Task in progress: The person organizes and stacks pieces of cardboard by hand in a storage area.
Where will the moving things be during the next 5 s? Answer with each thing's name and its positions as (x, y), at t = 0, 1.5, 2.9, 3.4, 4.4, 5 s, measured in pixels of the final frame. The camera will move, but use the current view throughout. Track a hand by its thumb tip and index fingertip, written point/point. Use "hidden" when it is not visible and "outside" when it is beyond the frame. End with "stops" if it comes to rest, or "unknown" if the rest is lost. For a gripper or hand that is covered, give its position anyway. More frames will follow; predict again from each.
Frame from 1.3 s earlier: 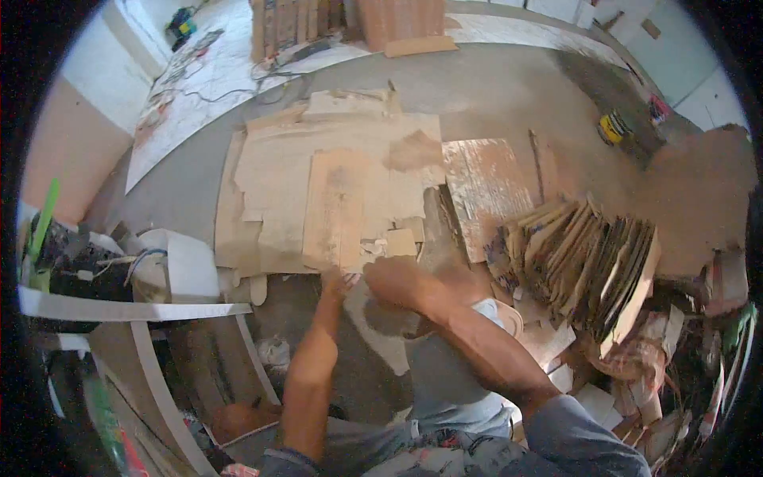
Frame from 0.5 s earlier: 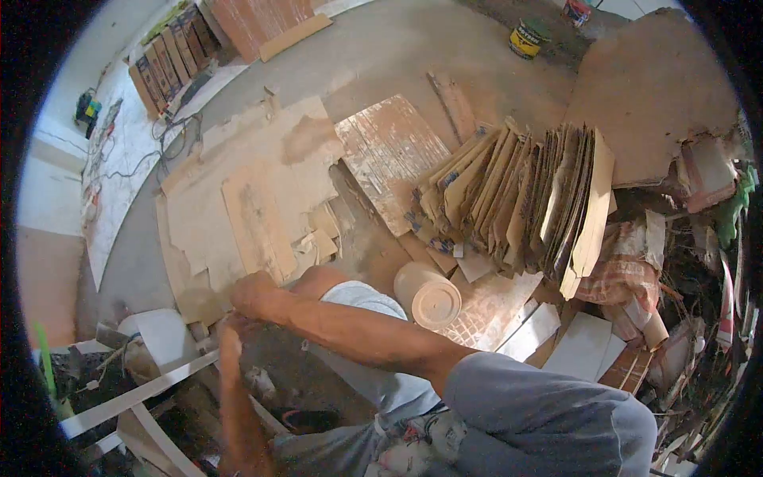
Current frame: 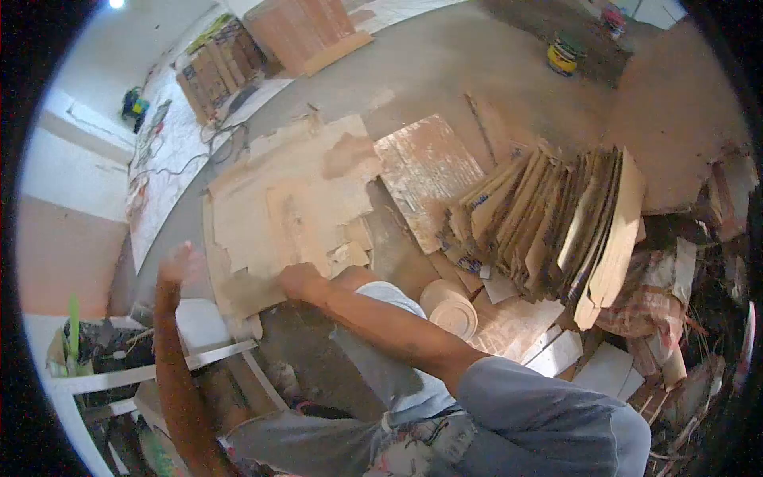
plain brown cardboard bundle with ragged ends: (609, 234) (609, 234) (577, 164) (322, 151) (320, 193) (322, 201)
left hand: (186, 246)/(193, 248) (521, 204)/(511, 196) (535, 208)/(522, 198) (295, 192)/(299, 186) (322, 242)/(318, 241) (427, 182)/(428, 171)
right hand: (290, 295)/(288, 288) (637, 281)/(646, 280) (579, 225)/(603, 220) (387, 145)/(398, 152) (362, 227)/(361, 223) (624, 251)/(618, 264)

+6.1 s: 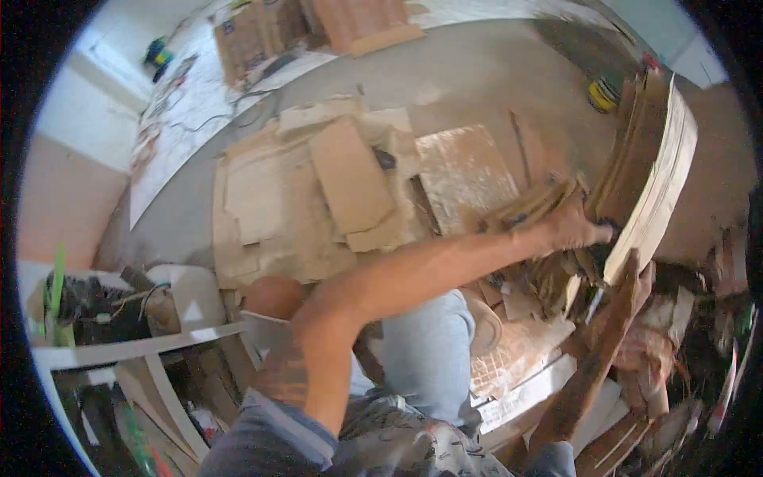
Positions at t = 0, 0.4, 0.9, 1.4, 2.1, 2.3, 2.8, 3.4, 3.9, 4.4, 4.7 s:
plain brown cardboard bundle: (646, 173) (350, 80) (294, 197) stops
Jupiter cardboard bundle with wide blue patterned end: (586, 249) (586, 249) (586, 249) (586, 249) (602, 259) (599, 259) (604, 264) (599, 264) (601, 272) (616, 278) (599, 262)
left hand: (616, 235)/(605, 202) (315, 124)/(310, 113) (284, 236)/(281, 232) (290, 193)/(275, 171) (593, 274)/(565, 244) (582, 280)/(568, 252) (584, 288)/(579, 255) (575, 286)/(574, 274) (576, 305)/(578, 294) (585, 307)/(588, 295) (576, 294)/(579, 282)
right hand: (637, 248)/(636, 243) (366, 119)/(393, 114) (408, 231)/(412, 209) (633, 287)/(630, 290) (598, 292)/(583, 297) (594, 292)/(582, 296) (594, 299)/(584, 298) (611, 301)/(593, 295) (601, 305)/(587, 305) (624, 320)/(606, 307) (624, 317)/(607, 303)

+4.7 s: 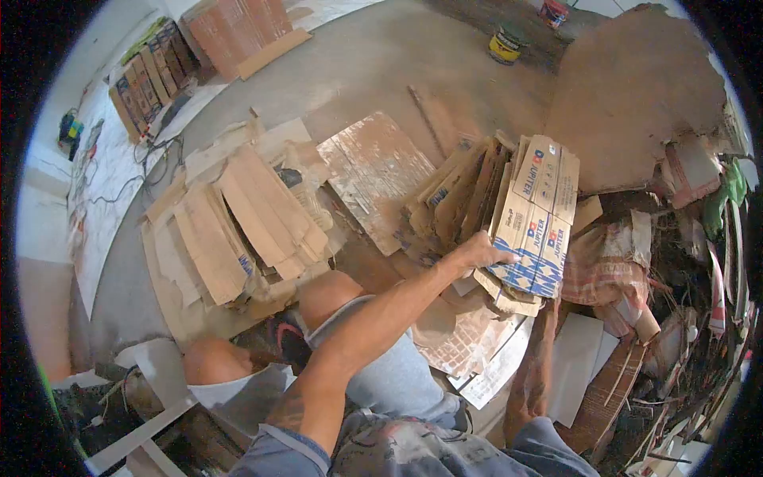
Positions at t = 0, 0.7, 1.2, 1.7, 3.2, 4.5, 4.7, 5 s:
Jupiter cardboard bundle with wide blue patterned end: (535, 218) (380, 103) (125, 254) (171, 266) (164, 264) (178, 266) stops
left hand: (517, 260)/(518, 245) (320, 175)/(334, 147) (130, 301)/(139, 293) (187, 323)/(186, 318) (185, 300)/(167, 285) (194, 289)/(179, 279) (187, 288)/(171, 282) (184, 277)/(170, 266)
right hand: (579, 265)/(557, 255) (465, 153)/(435, 143) (140, 263)/(153, 262) (200, 288)/(198, 274) (180, 298)/(171, 276) (212, 252)/(210, 229) (215, 243)/(213, 217) (290, 225)/(297, 216)

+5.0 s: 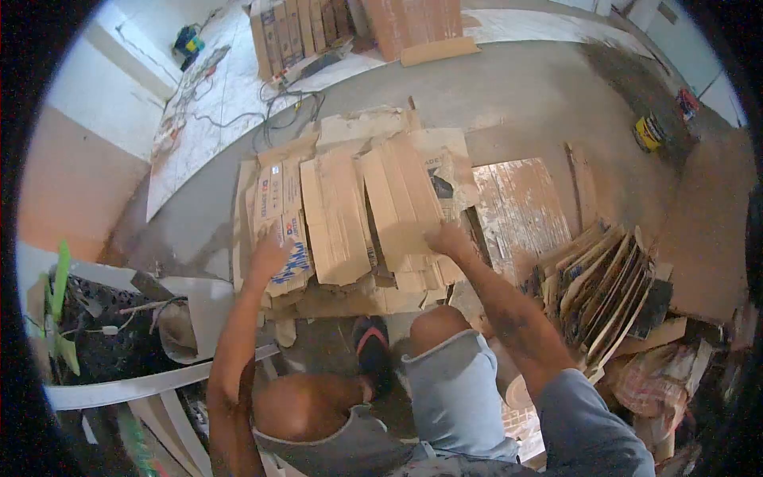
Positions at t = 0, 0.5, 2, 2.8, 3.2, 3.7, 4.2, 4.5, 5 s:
thick Jupiter-printed cardboard bundle: (610, 296) (610, 296) (620, 300) (611, 312) (629, 314) (643, 221) (362, 166) (315, 169) (315, 178)
left hand: (289, 241)/(275, 222) (433, 342)/(434, 288) (620, 335)/(597, 307) (602, 344)/(595, 322) (609, 360)/(605, 343) (594, 326)/(596, 285) (362, 189)/(363, 179) (310, 192)/(317, 189) (327, 194)/(329, 189)
right hand: (431, 239)/(439, 231) (426, 263)/(430, 251) (617, 338)/(603, 338) (629, 341)/(616, 333) (640, 349)/(630, 344) (649, 295)/(647, 272) (411, 153)/(416, 143) (315, 147)/(328, 132) (303, 190)/(310, 165)

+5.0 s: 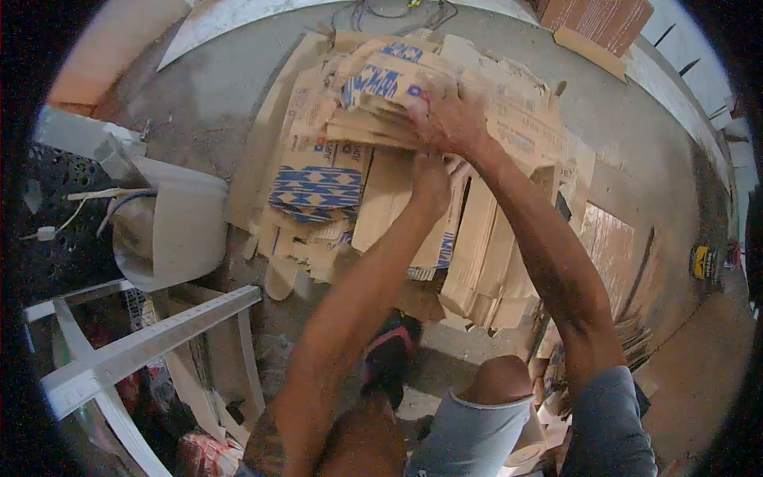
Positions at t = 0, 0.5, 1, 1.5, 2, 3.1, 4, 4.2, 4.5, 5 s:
thick Jupiter-printed cardboard bundle: (444, 110) (448, 121) (455, 113) (451, 109) (430, 100) (435, 93) stops
stained Jupiter-printed cardboard bundle: (620, 374) (620, 374) (620, 374) (620, 374) (620, 374) (620, 374) (619, 396) (618, 392) (622, 411) (661, 422)
left hand: (443, 141)/(441, 132) (419, 166)/(421, 161) (392, 318)/(398, 274) outside outside outside/(537, 455) (566, 465)/(582, 437) (560, 467)/(575, 439) (554, 470)/(569, 446) (609, 463)/(642, 411)
right hand: (410, 115)/(432, 84) (407, 149)/(429, 100) (459, 147)/(487, 105) (524, 150)/(526, 129) (480, 110)/(501, 90) (639, 361)/(657, 343) (606, 380)/(611, 391) (600, 391)/(608, 402) (610, 428)/(611, 428) (636, 464)/(647, 455)

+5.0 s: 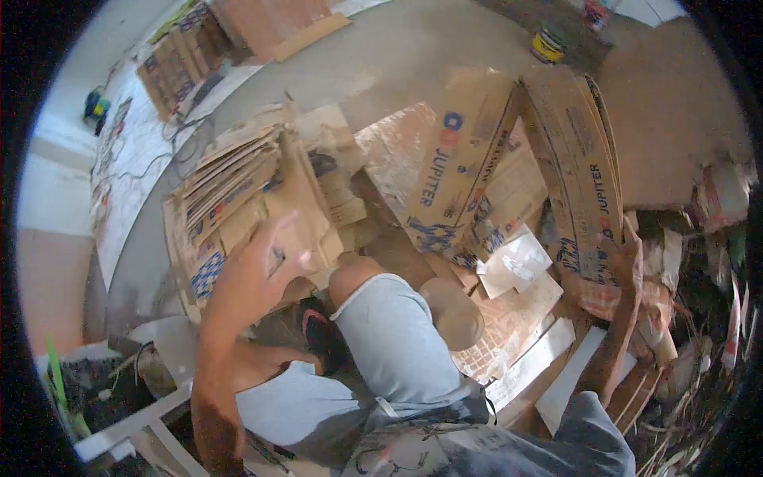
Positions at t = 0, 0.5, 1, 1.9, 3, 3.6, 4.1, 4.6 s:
stained Jupiter-printed cardboard bundle: (575, 179) (291, 122) (225, 239) (248, 238) stops
small blue-printed cardboard bundle: (501, 197) (501, 197) (501, 197) (501, 197) (501, 196) (504, 196) (505, 199) (512, 172)
left hand: (309, 265)/(288, 218) (230, 213)/(240, 191) (239, 274)/(247, 264) (216, 283)/(230, 285) (234, 256)/(232, 251) (482, 201)/(465, 188) (485, 228)/(470, 208) (479, 217)/(471, 203)
right hand: (600, 237)/(605, 218) (357, 145)/(356, 118) (249, 254)/(224, 249) (347, 233)/(340, 206) (500, 216)/(501, 222) (501, 226)/(498, 237) (515, 233)/(507, 230) (522, 231)/(522, 224)

